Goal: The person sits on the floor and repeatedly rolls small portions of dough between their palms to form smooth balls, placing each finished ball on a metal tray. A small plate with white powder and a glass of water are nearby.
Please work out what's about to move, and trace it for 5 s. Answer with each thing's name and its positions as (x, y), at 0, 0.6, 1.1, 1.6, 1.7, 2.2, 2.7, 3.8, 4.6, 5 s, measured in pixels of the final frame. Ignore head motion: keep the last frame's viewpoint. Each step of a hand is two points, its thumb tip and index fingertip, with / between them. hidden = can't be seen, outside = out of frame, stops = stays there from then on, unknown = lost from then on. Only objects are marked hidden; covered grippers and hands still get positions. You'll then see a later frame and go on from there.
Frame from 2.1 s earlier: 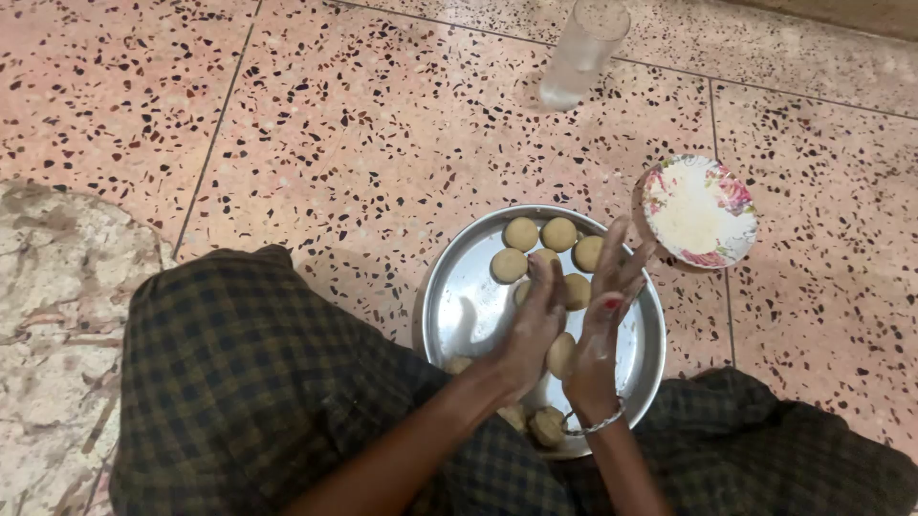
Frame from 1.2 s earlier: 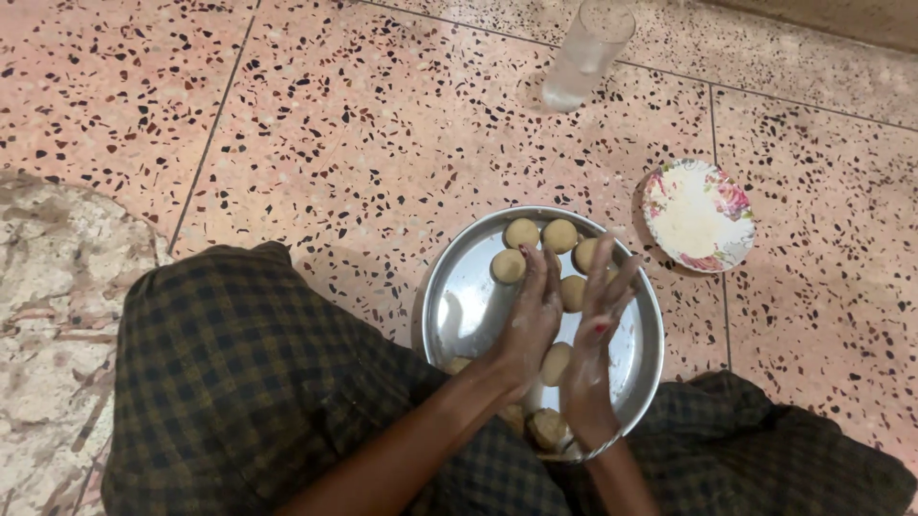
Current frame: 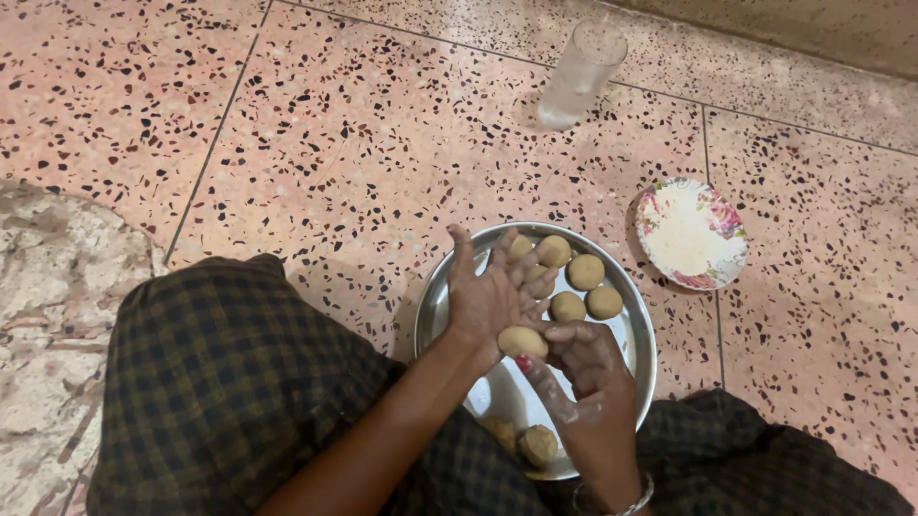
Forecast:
smooth dough ball: (522, 343) (513, 336) (523, 314) (522, 318) (527, 314) (567, 309) (571, 310) (544, 315) (513, 326) (511, 338)
left hand: (448, 230)/(518, 231) (466, 231)/(565, 265) (486, 254)/(534, 277) (505, 282)/(530, 275) (507, 287)/(533, 273) (543, 287)/(564, 277) (554, 291)/(576, 288) (515, 266)/(569, 287) (485, 231)/(567, 242) (498, 237)/(566, 243)
right hand: (529, 358)/(550, 329) (636, 369)/(618, 355) (533, 371)/(548, 330) (557, 353)/(558, 332) (557, 342)/(563, 319) (582, 316)/(574, 301) (580, 321)/(579, 302) (544, 336)/(561, 306) (519, 353)/(534, 311) (523, 283)/(534, 220)

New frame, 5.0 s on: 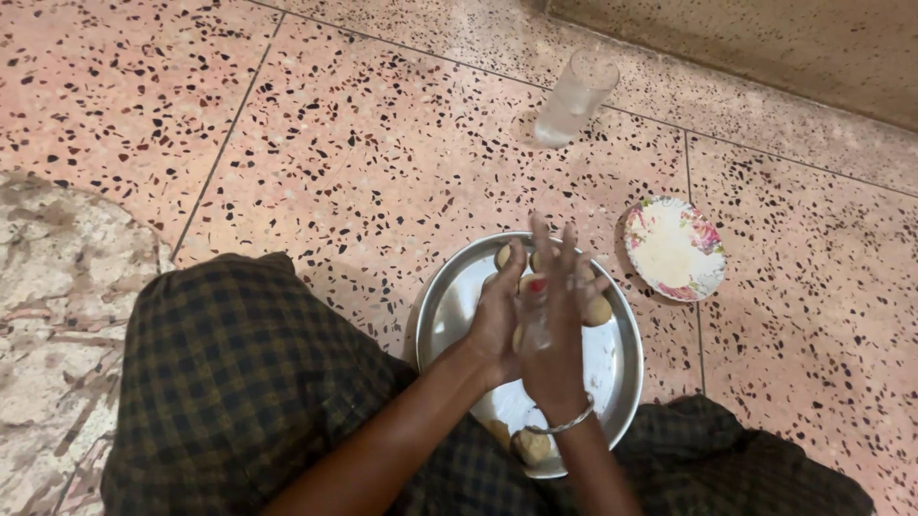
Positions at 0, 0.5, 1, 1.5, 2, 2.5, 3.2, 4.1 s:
smooth dough ball: (518, 338) hidden hidden hidden hidden (521, 366) (554, 362) (549, 371)
left hand: (507, 244)/(568, 252) (515, 279)/(531, 234) (512, 268)/(568, 272) (484, 254)/(534, 247) (478, 253)/(535, 240) (494, 264)/(548, 259) (538, 278)/(558, 267) (545, 283)/(573, 271)
right hand: (536, 283)/(545, 228) (511, 296)/(515, 243) (543, 304)/(538, 237) (527, 315)/(519, 251) (525, 323)/(527, 250) (557, 342)/(553, 264) (611, 305)/(619, 253) (615, 337)/(617, 256)

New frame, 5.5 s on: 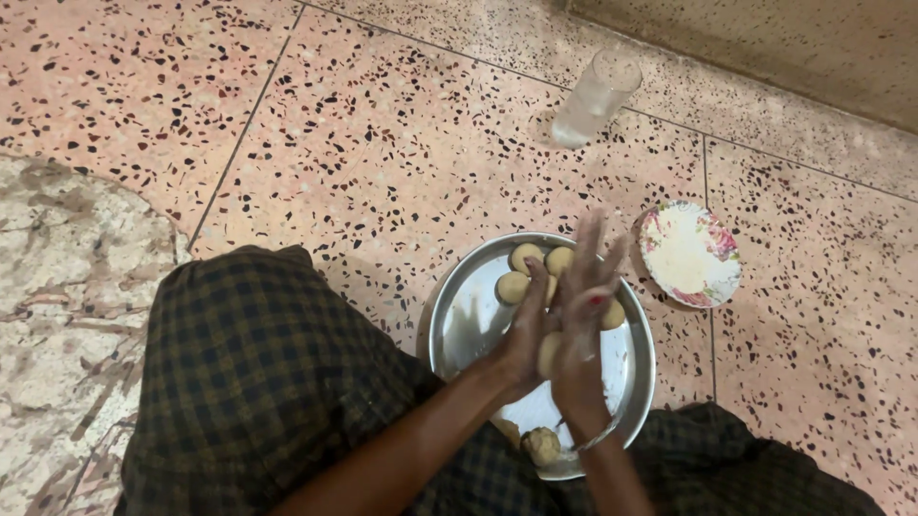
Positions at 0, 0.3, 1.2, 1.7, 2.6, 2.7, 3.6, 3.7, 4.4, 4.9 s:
smooth dough ball: (549, 355) (553, 361) (556, 372) (559, 365) (550, 384) (565, 369) (555, 357) (553, 360) (537, 376) (532, 384)
left hand: (528, 265)/(574, 267) (524, 257)/(580, 267) (522, 265)/(581, 277) (525, 270)/(586, 281) (538, 272)/(582, 287) (545, 274)/(577, 276) (528, 259)/(591, 269) (526, 262)/(583, 263) (516, 262)/(593, 271) (511, 267)/(586, 273)
right hand: (594, 303)/(591, 234) (591, 299)/(592, 235) (612, 312)/(609, 257) (601, 310)/(605, 248) (586, 329)/(618, 276) (638, 316)/(633, 255) (590, 301)/(596, 249) (593, 298)/(596, 243) (610, 334)/(626, 267) (580, 342)/(587, 268)

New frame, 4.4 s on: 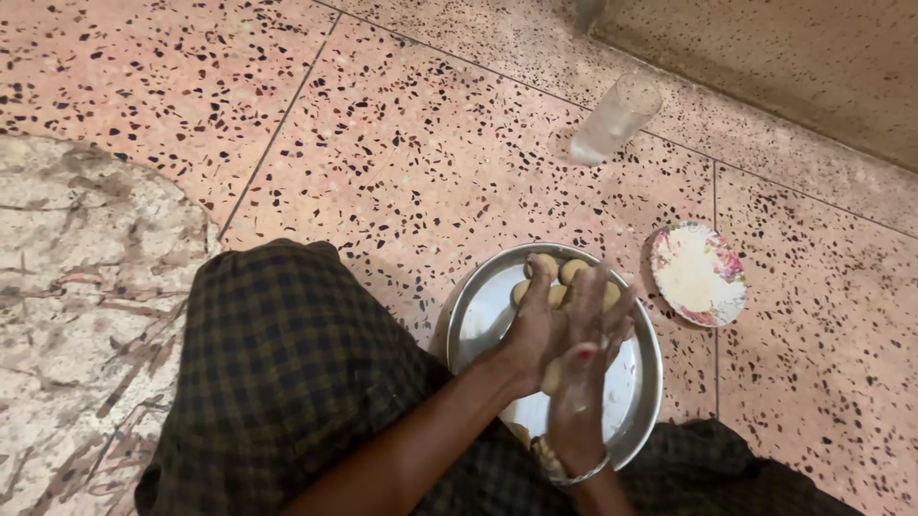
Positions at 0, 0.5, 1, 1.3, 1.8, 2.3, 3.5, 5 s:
smooth dough ball: (552, 377) (547, 384) (561, 382) (577, 373) (564, 382) (555, 392) (588, 373) (573, 369)
left hand: (537, 266)/(608, 280) (531, 270)/(602, 281) (546, 274)/(605, 287) (559, 276)/(616, 297) (558, 283)/(594, 296) (544, 282)/(606, 296) (572, 286)/(605, 302) (558, 279)/(586, 298)
right hand: (628, 338)/(644, 277) (601, 342)/(608, 274) (608, 340)/(614, 275) (647, 330)/(649, 273) (631, 353)/(644, 282) (607, 360)/(617, 292) (659, 321)/(649, 275) (642, 320)/(634, 263)

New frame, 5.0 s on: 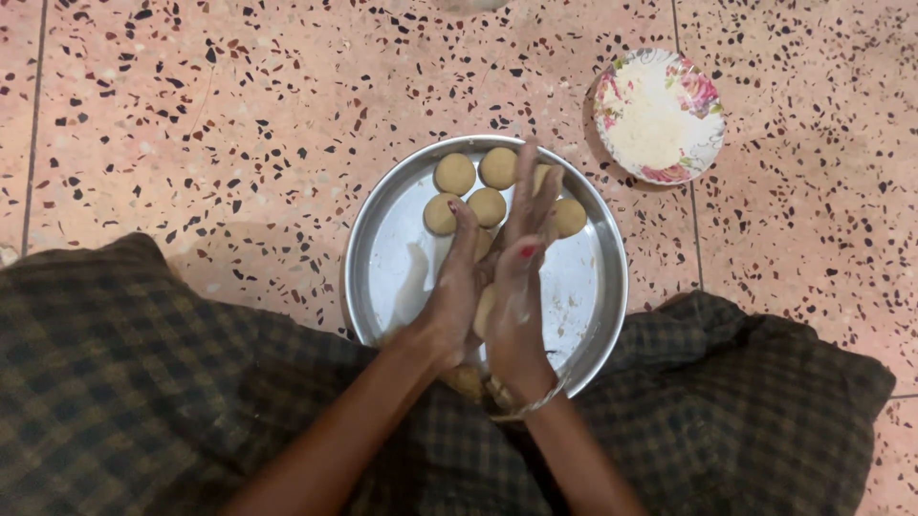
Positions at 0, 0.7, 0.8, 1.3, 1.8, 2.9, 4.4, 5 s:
left hand: (449, 201)/(508, 208) (417, 194)/(514, 201) (434, 202)/(514, 227) (443, 204)/(511, 224) (433, 202)/(517, 220) (425, 204)/(487, 186) (440, 199)/(504, 199) (404, 185)/(497, 179)
right hand: (530, 246)/(531, 156) (516, 240)/(520, 166) (527, 224)/(536, 149) (518, 240)/(527, 156) (516, 238)/(518, 155) (467, 284)/(458, 190) (494, 266)/(491, 172) (485, 258)/(485, 169)

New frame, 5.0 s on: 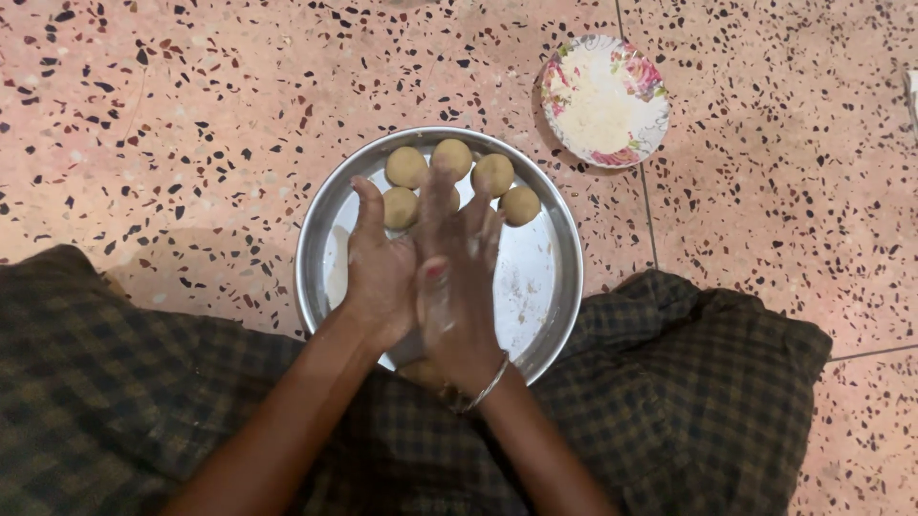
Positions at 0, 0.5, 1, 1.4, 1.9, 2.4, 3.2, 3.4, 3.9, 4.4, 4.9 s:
smooth dough ball: hidden hidden hidden hidden hidden (409, 287) (503, 253) (523, 257) (520, 256) (513, 260) (513, 260)
left hand: (355, 184)/(454, 175) (363, 193)/(459, 182) (387, 197)/(459, 180) (408, 197)/(462, 200) (382, 188)/(453, 163) (325, 172)/(439, 160) (384, 168)/(444, 169) (390, 169)/(446, 172) (397, 169)/(455, 178) (400, 172)/(456, 183) (391, 182)/(447, 199)
right hand: (431, 256)/(433, 165) (423, 283)/(422, 180) (435, 285)/(432, 180) (468, 237)/(470, 133) (416, 269)/(431, 164) (430, 275)/(425, 223) (515, 253)/(527, 230) (532, 250)/(551, 233) (531, 251)/(546, 240) (520, 256)/(541, 237) (456, 388)/(471, 345)

